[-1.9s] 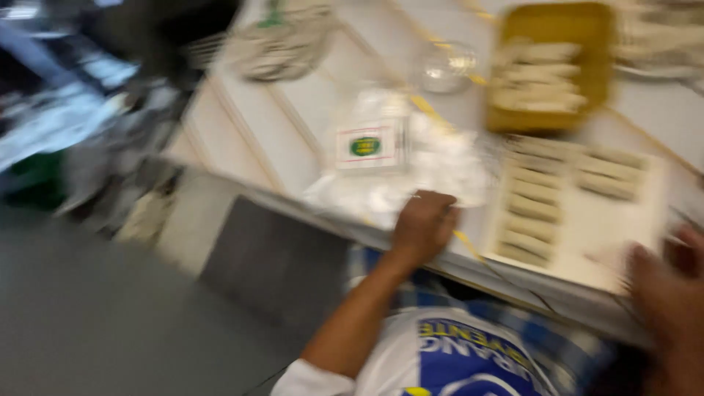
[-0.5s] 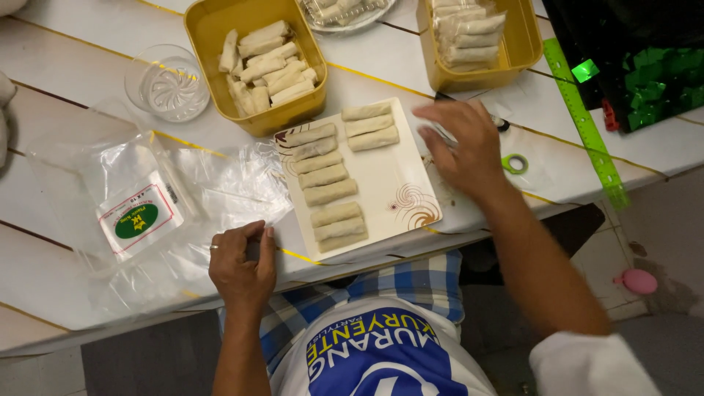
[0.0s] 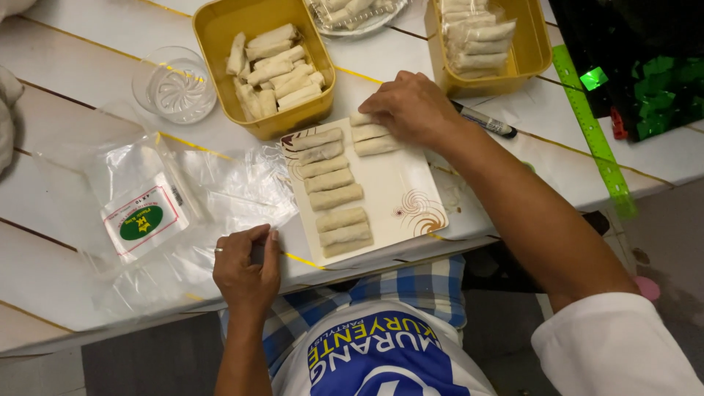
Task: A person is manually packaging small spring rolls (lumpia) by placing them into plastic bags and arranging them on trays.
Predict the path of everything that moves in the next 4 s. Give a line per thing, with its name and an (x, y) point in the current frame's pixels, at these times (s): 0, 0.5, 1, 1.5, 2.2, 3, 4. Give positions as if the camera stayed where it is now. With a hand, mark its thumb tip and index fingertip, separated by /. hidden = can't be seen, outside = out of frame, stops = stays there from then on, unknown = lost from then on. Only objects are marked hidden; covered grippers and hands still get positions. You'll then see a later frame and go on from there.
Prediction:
left hand: (270, 232)/(267, 230) (271, 230)/(269, 228) (272, 231)/(268, 229) (273, 234)/(268, 230) (273, 243)/(267, 241) (269, 245)/(263, 243) (277, 267)/(266, 255)
right hand: (370, 116)/(360, 111) (374, 116)/(362, 112) (391, 97)/(370, 80) (457, 138)/(448, 129) (461, 186)/(461, 176) (461, 184)/(461, 178) (343, 260)/(340, 234)

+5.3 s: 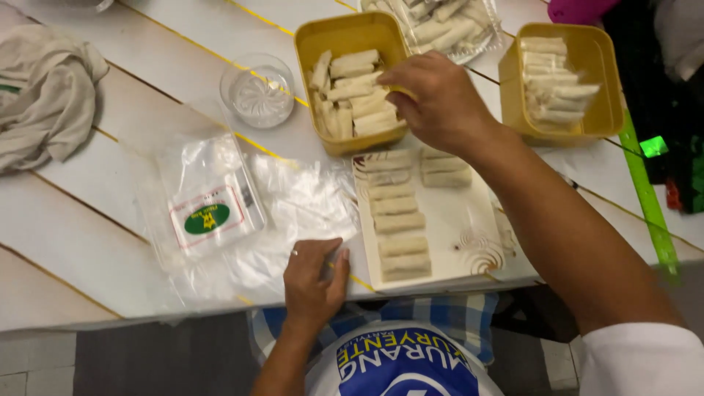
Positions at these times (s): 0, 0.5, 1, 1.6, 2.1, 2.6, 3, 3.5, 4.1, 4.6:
slim curved spring roll: (351, 92) (351, 92) (338, 96) (340, 92) (443, 166) (451, 209) (459, 209) (454, 208) stops
right hand: (393, 94)/(381, 82) (368, 82)/(342, 83) (352, 91)/(338, 90) (357, 94)/(344, 87) (445, 173)/(443, 155) (458, 212)/(451, 188) (485, 227)/(488, 193) (466, 216)/(469, 195) (478, 194)/(479, 174) (403, 73)/(392, 54)

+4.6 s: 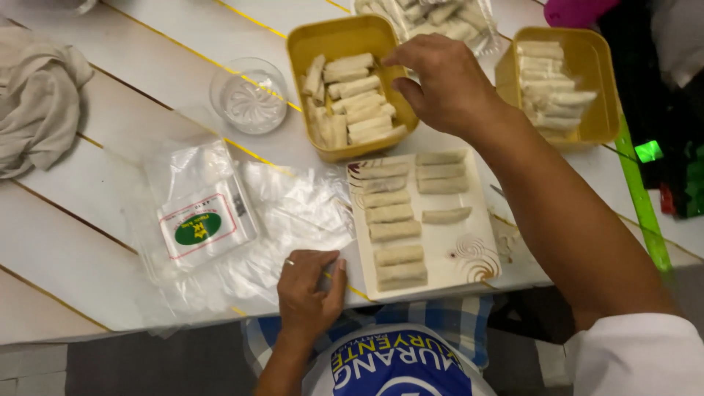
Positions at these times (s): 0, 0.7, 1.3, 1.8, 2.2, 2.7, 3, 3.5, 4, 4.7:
plump pale spring roll: (339, 130) (339, 130) (347, 128) (418, 105) (463, 227) (454, 234) (455, 234) (452, 234) (449, 235) (421, 254)
left hand: (340, 260)/(337, 254) (337, 253)/(333, 249) (337, 256)/(332, 251) (339, 255)/(334, 250) (350, 253)/(346, 249) (348, 257)/(345, 254) (349, 259)/(346, 256) (348, 261)/(347, 257) (352, 265)/(343, 251) (355, 264)/(349, 246)
right hand: (397, 80)/(387, 61) (354, 112)/(316, 100) (346, 140)/(339, 127) (416, 109)/(421, 88) (469, 237)/(471, 221) (464, 244)/(466, 224) (472, 248)/(475, 230) (460, 247)/(465, 228) (463, 245)/(464, 233) (437, 269)/(437, 254)

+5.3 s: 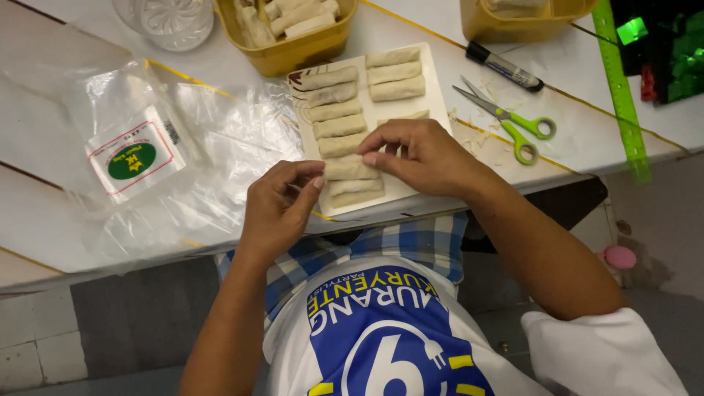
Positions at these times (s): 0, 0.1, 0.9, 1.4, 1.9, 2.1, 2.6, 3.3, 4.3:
slim curved spring roll: (405, 118) (405, 118) (405, 118) (405, 118) (405, 118) (405, 118) (405, 118) (396, 79) (399, 76)
plump pale spring roll: (351, 168) (352, 170) (354, 173) (351, 173) (353, 175) (392, 150) (411, 146) (412, 146) (407, 131)
left hand: (320, 180)/(322, 167) (321, 182)/(324, 169) (315, 190)/(317, 175) (310, 191)/(310, 174) (314, 192)/(309, 170) (306, 194)/(301, 172) (305, 188)/(300, 167) (305, 184)/(301, 164) (304, 190)/(299, 170)
right hand: (366, 160)/(361, 156) (376, 152)/(366, 151) (365, 175)/(361, 163) (358, 174)/(352, 165) (353, 182)/(347, 167) (394, 159)/(392, 141) (429, 135)/(428, 126) (411, 95)/(411, 77) (409, 137)/(409, 119)

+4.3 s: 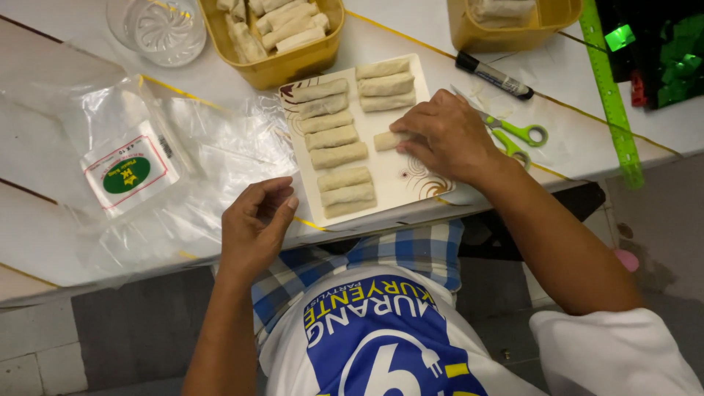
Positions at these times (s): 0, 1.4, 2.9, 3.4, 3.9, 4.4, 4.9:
pale spring roll: (348, 194) (378, 188) (404, 152) stops
left hand: (294, 201)/(289, 181) (323, 192)/(323, 182) (331, 198)/(325, 180) (321, 201)/(314, 181) (295, 195)/(287, 177) (300, 196)/(295, 182) (306, 189)/(303, 175)
right hand: (399, 145)/(397, 129) (396, 190)/(394, 178) (410, 152)/(417, 147) (404, 168)/(417, 149) (385, 172)/(389, 158) (384, 173)/(382, 159) (353, 180)/(349, 166)

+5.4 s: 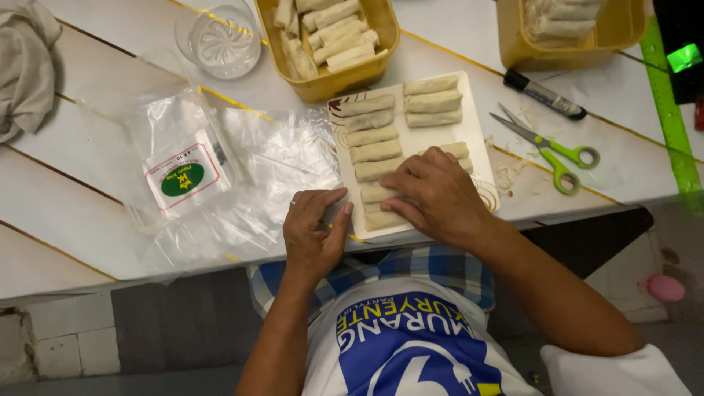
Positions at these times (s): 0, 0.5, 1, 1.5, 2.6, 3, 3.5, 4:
pale spring roll: (381, 192) (381, 193) (456, 182) (448, 185) (453, 186) (454, 185) (462, 183) (471, 181)
left hand: (349, 203)/(345, 191) (351, 202)/(347, 189) (352, 201)/(348, 189) (354, 203)/(350, 191) (353, 202)/(349, 191) (353, 202)/(349, 190) (358, 207)/(355, 192) (359, 208)/(361, 198)
right hand: (384, 200)/(382, 183) (384, 200)/(384, 183) (461, 187)/(463, 177) (452, 190)/(456, 175) (457, 186)/(469, 180) (457, 185)/(470, 179) (413, 208)/(410, 200) (388, 201)/(387, 191)

